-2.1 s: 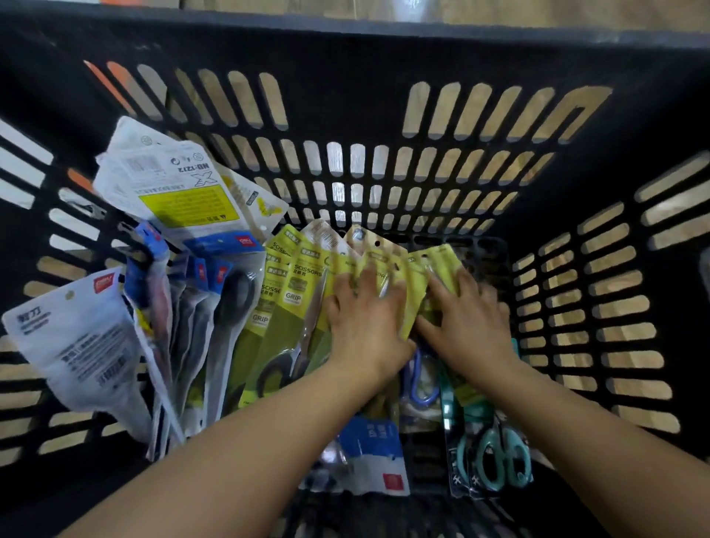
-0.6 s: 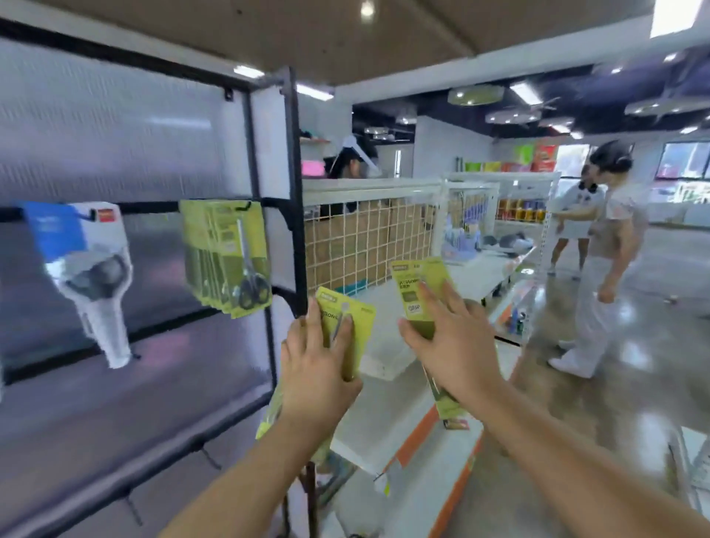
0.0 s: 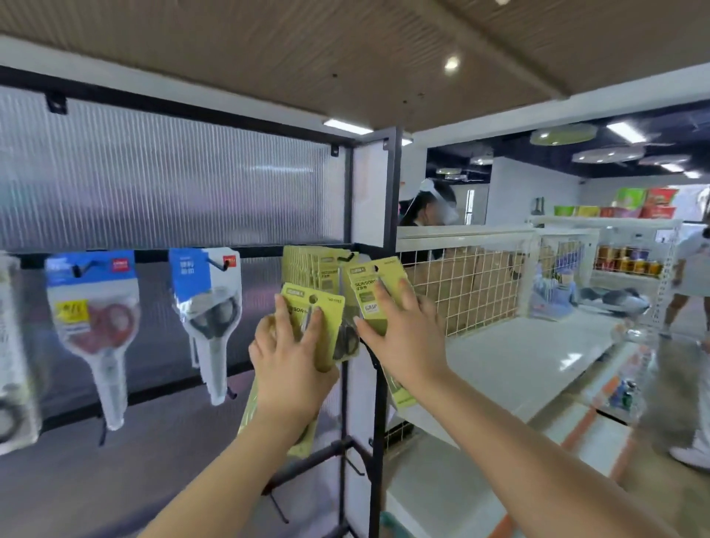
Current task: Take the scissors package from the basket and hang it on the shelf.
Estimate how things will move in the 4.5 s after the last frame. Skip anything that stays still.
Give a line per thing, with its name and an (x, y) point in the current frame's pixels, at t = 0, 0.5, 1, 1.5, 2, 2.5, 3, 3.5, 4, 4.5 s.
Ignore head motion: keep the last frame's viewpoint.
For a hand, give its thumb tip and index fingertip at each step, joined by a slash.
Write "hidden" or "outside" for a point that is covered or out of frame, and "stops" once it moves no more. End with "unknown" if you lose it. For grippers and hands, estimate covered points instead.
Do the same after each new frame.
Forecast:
yellow-green scissors package: (387, 329) (368, 308) (356, 312) (331, 306) (340, 298) (340, 298) hidden hidden hidden hidden
yellow-green scissors package: (294, 366) (288, 349) (283, 343) (275, 354) (308, 345) (360, 318) (361, 318) (351, 310) (340, 321) (340, 321)
left hand: (334, 395)/(312, 331) (330, 336)/(306, 285) (322, 331)/(299, 283) (307, 344)/(287, 299) (339, 350)/(321, 307) (336, 336)/(332, 338) (337, 332)/(329, 341) (333, 331)/(322, 339) (406, 374)/(406, 351) outside/(574, 521)
right hand: (357, 315)/(378, 276) (341, 294)/(360, 263) (327, 302)/(346, 270) (310, 304)/(329, 269) (338, 296)/(340, 303) (368, 261)/(364, 262) (363, 257)/(364, 255) (358, 260)/(361, 261) (427, 345)/(431, 321) outside

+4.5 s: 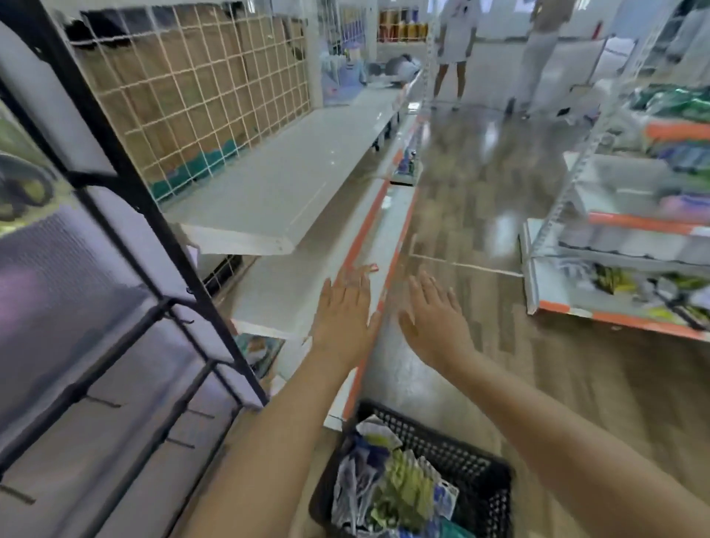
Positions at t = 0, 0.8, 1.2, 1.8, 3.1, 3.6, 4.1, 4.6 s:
yellow-green scissors package: hidden hidden hidden (427, 506) (430, 511) (435, 514) (445, 488) (415, 339)
yellow-green scissors package: hidden hidden hidden (403, 494) (397, 499) (399, 498) (395, 471) (350, 346)
left hand: (378, 301)/(362, 266) (366, 524)/(369, 492) (403, 495)/(409, 472) (417, 511)/(412, 475) (416, 503)/(414, 473) (414, 504)/(419, 478) (411, 477)/(411, 449) (372, 354)/(372, 320)
right hand: (403, 305)/(414, 270) outside (408, 500)/(424, 486) (420, 499)/(430, 485) (418, 494)/(432, 481) (424, 494)/(438, 481) (430, 473)/(443, 454) (392, 331)/(404, 300)

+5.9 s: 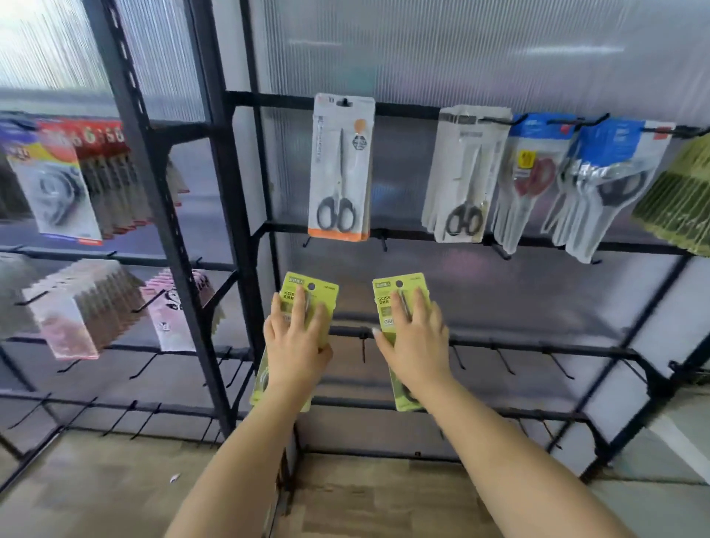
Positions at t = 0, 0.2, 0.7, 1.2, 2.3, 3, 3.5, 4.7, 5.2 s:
yellow-green scissors package: (407, 342) (358, 339) (313, 294) (309, 289) (317, 263) (311, 249) (311, 249) (311, 249) hidden
yellow-green scissors package: (295, 342) (260, 350) (241, 338) (243, 332) (251, 322) (280, 327) (301, 320) (301, 280) (312, 265)
left hand: (320, 372)/(317, 318) (289, 372)/(279, 322) (269, 345)/(253, 307) (267, 339)/(254, 302) (275, 320)/(262, 291) (306, 343)/(293, 302) (299, 302)/(275, 297) (289, 283)/(287, 289) (297, 272)/(297, 277)
right hand: (376, 326)/(396, 289) (328, 325)/(346, 288) (286, 284)/(303, 252) (283, 282)/(304, 251) (293, 264)/(314, 235) (302, 278)/(305, 273) (315, 273)/(312, 272) (321, 243)/(322, 253) (327, 246)/(334, 245)

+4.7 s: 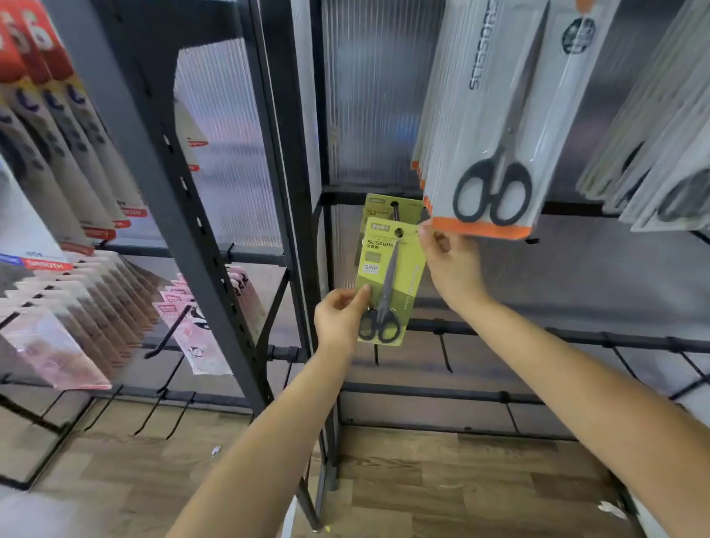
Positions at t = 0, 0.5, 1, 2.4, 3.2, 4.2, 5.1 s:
yellow-green scissors package: (387, 282) (391, 252) (386, 243) hidden hidden hidden hidden
left hand: (367, 286)/(364, 294) (369, 262)/(368, 268) (369, 262)/(357, 265) outside outside outside outside
right hand: (422, 228)/(419, 242) (418, 225)/(423, 222) (435, 246)/(435, 250) outside outside outside outside

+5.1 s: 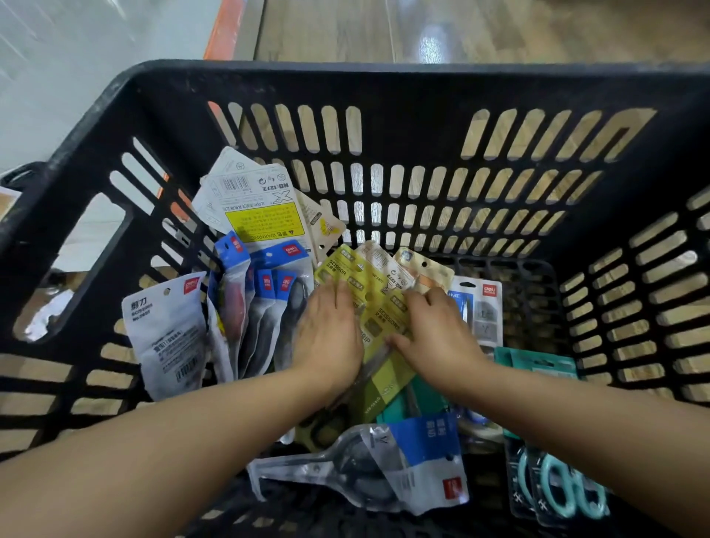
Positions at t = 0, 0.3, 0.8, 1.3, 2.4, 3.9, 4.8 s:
yellow-green scissors package: (373, 355) (378, 362) (437, 340) (439, 341) (447, 323) (453, 337) (479, 310)
yellow-green scissors package: hidden (345, 297) (344, 344) (360, 348) (354, 332) (360, 335) (374, 295)
left hand: (355, 307)/(339, 267) (366, 303)/(357, 293) (331, 264)/(328, 267) (386, 378)/(368, 293) (392, 350)/(362, 276) (388, 353)/(372, 274) (408, 326)/(407, 256)
right hand: (385, 330)/(403, 286) (394, 341)/(407, 289) (436, 277)/(394, 243) (402, 347)/(433, 281) (410, 306)/(443, 264) (406, 335)/(436, 265) (417, 308)/(428, 261)

